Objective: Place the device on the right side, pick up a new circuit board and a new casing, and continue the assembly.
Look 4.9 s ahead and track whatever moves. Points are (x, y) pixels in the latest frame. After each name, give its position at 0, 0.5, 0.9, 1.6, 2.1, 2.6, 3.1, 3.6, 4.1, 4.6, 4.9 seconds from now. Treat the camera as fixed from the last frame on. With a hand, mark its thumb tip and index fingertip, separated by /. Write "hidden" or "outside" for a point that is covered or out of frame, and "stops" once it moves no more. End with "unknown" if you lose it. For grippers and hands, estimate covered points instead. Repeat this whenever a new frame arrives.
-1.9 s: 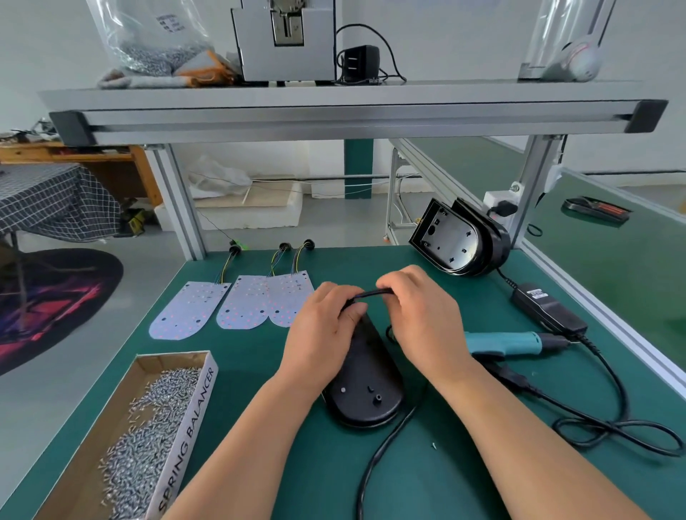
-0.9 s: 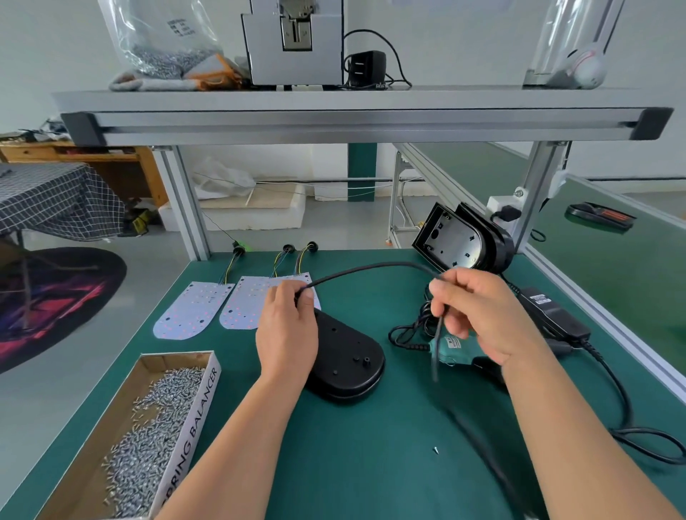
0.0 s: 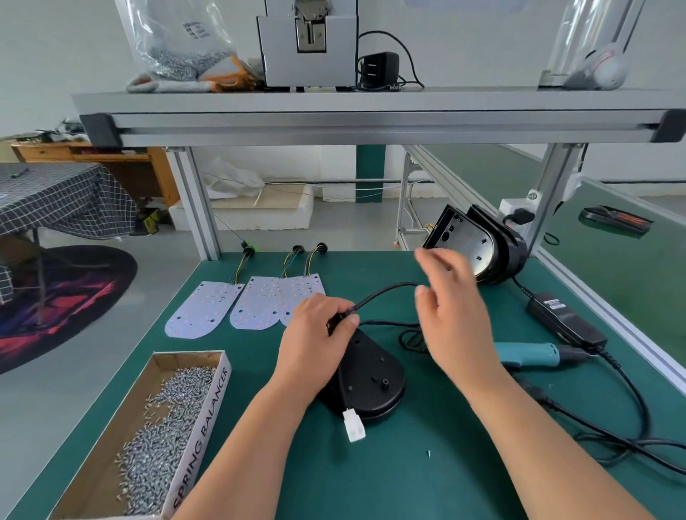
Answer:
black casing with LED circuit board and cable: (362, 371) (366, 380) (366, 384) (369, 384) (379, 382) (368, 360) (366, 323) (360, 312) (357, 331) (353, 334) (360, 333)
left hand: (352, 316)/(354, 311) (359, 329)/(362, 324) (354, 327)/(358, 316) (350, 329)/(352, 312) (334, 343)/(303, 359) (345, 313)/(316, 301) (362, 292)/(366, 278) (370, 294)/(354, 253) (369, 293)/(358, 256) (356, 280)/(363, 257) (366, 282)/(363, 254)
right hand: (426, 286)/(422, 250) (369, 317)/(365, 317) (374, 312)/(371, 312) (377, 309)/(374, 311) (394, 298)/(391, 302) (369, 311)/(374, 304) (384, 291)/(383, 278) (390, 286)/(382, 274) (391, 288)/(389, 267) (389, 286)/(382, 275) (392, 283)/(384, 269)

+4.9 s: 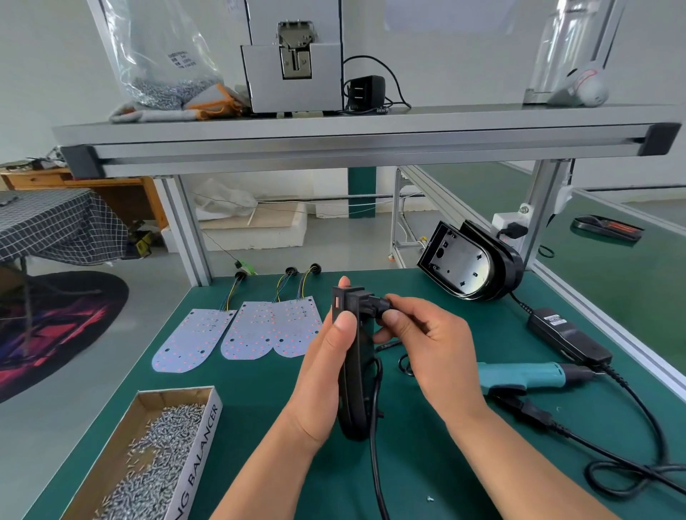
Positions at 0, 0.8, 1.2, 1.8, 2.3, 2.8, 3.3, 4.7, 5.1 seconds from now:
black casing with LED circuit board and cable: (356, 365) (354, 366) (355, 367) (352, 366) (359, 369) (354, 368) (359, 366) (291, 342) (311, 345)
left hand: (360, 312)/(356, 279) (363, 314)/(364, 286) (362, 313)/(375, 300) (354, 311)/(361, 287) (369, 319)/(370, 287) (355, 315)/(363, 287) (373, 326)/(366, 290) (261, 290)/(313, 305) (305, 296)/(326, 286)
right hand: (387, 309)/(379, 295) (386, 314)/(381, 300) (384, 317)/(377, 313) (382, 315)/(376, 308) (389, 312)/(384, 308) (383, 317)/(380, 303) (387, 315)/(384, 305) (330, 465)/(356, 438) (360, 350)/(358, 349)

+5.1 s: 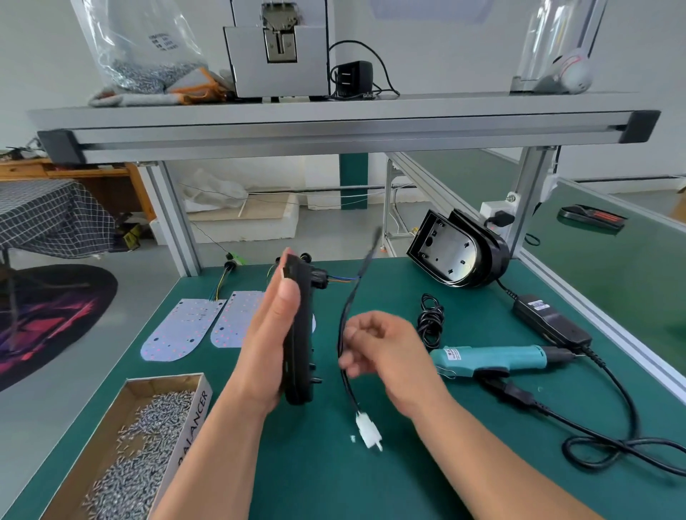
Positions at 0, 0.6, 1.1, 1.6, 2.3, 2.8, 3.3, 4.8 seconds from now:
black casing with LED circuit board and cable: (299, 330) (334, 355) (352, 367) (354, 365) (315, 355) (330, 363) hidden (345, 369)
left hand: (292, 281)/(314, 273) (350, 302)/(330, 268) (348, 318)/(346, 323) (343, 300)/(351, 303) unknown
right hand: (348, 336)/(347, 335) (389, 315)/(384, 298) (367, 330)/(354, 297) (363, 323)/(350, 304) (364, 313)/(362, 286) (364, 311)/(361, 293) unknown

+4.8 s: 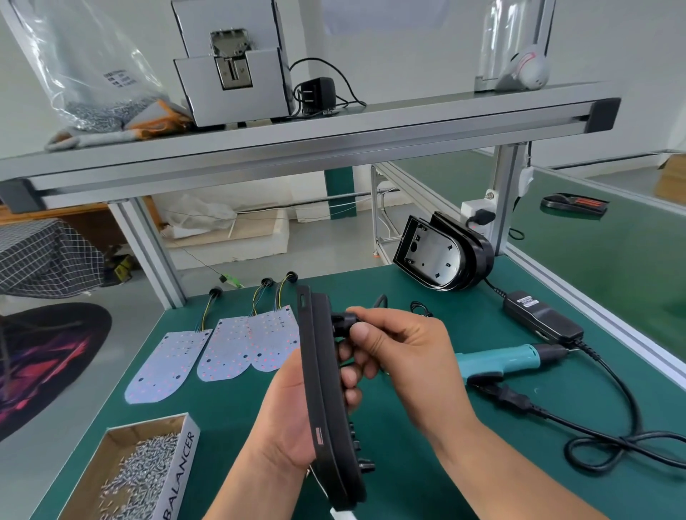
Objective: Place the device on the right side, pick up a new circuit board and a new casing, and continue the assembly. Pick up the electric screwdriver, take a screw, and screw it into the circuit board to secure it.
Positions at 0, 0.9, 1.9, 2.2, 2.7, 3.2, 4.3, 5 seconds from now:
black casing with LED circuit board and cable: (329, 397) (339, 401) (346, 404) (353, 422) (362, 415) (362, 418) (360, 428) (367, 420)
left hand: (335, 345)/(352, 354) (344, 346)/(352, 349) (325, 357)/(329, 348) (339, 369)/(345, 364) (291, 438)/(301, 432) (296, 466)/(295, 471) (284, 400)/(291, 407) (344, 395)/(362, 390)
right hand: (353, 328)/(343, 316) (358, 336)/(359, 336) (391, 304)/(373, 322) (376, 342)/(364, 330) (390, 342)/(381, 341) (388, 353)/(376, 339) (378, 363)/(367, 348) (527, 375)/(501, 361)

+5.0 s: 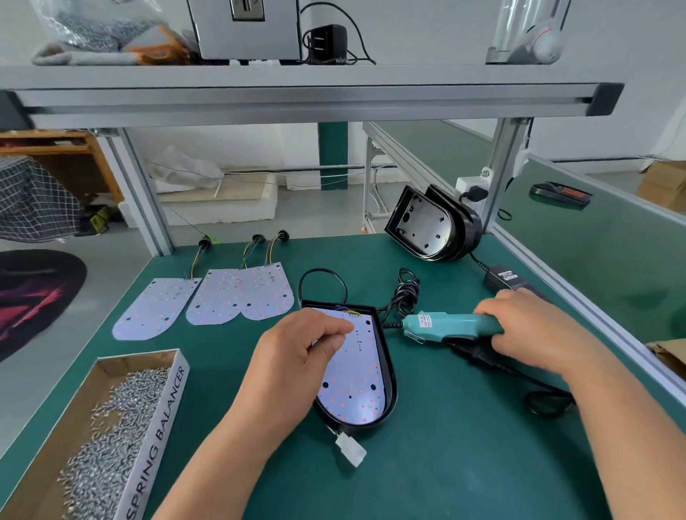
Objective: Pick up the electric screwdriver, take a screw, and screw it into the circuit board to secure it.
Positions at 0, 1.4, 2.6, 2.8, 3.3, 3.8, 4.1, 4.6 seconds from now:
teal electric screwdriver: (469, 327) (439, 272) (457, 271) (462, 270) (450, 275) (452, 281) (435, 283) (411, 289)
small silver screw: hidden hidden (373, 357) (373, 356) (371, 360) (370, 361) (363, 372) (349, 388)
left hand: (334, 339)/(352, 335) (349, 348)/(359, 348) (366, 360)/(368, 369) (366, 363)/(373, 360) (364, 360)/(369, 341) (332, 329)/(328, 299) (331, 346)/(326, 346) (331, 350)/(330, 345)
right hand: (499, 338)/(478, 325) (447, 241)/(419, 254) (463, 247)/(433, 262) (469, 245)/(438, 263) (483, 251)/(422, 262) (484, 253)/(432, 272) (468, 258)/(413, 280) (434, 268)/(384, 292)

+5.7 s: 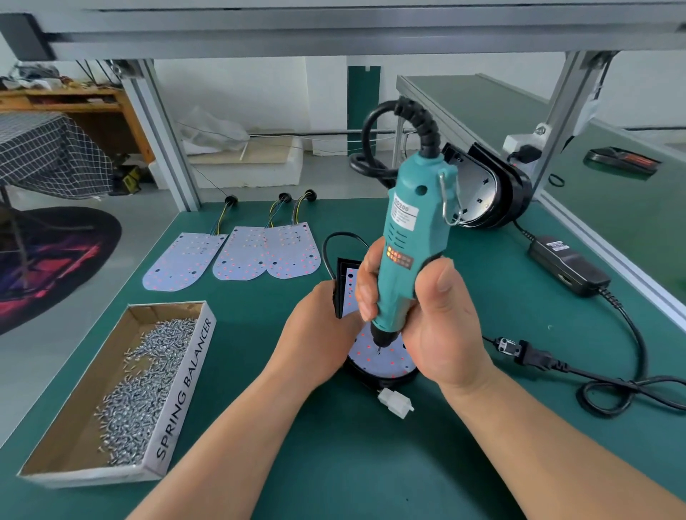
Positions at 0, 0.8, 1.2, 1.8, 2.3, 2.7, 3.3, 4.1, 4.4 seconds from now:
black casing with LED circuit board and cable: (377, 324) (381, 321) (387, 313) stops
teal electric screwdriver: (407, 247) (494, 217) (507, 235) (514, 236) (513, 233) (516, 224) (528, 218) (528, 221) (522, 222)
small silver screw: hidden hidden hidden hidden hidden (380, 309) (406, 316) (396, 323) (397, 324)
left hand: (362, 308)/(359, 310) (370, 300)/(353, 303) (151, 320)/(165, 317) (168, 331)/(171, 342) (290, 282)/(279, 280) (381, 323)/(383, 318) (402, 334)/(407, 335) (398, 331)/(397, 323) (399, 331)/(399, 325)
right hand: (420, 240)/(366, 268) (484, 198)/(452, 219) (520, 208)/(492, 226) (523, 209)/(495, 228) (525, 205)/(494, 222) (540, 190)/(495, 210) (581, 180)/(505, 201) (583, 185)/(499, 206) (573, 189)/(493, 211)

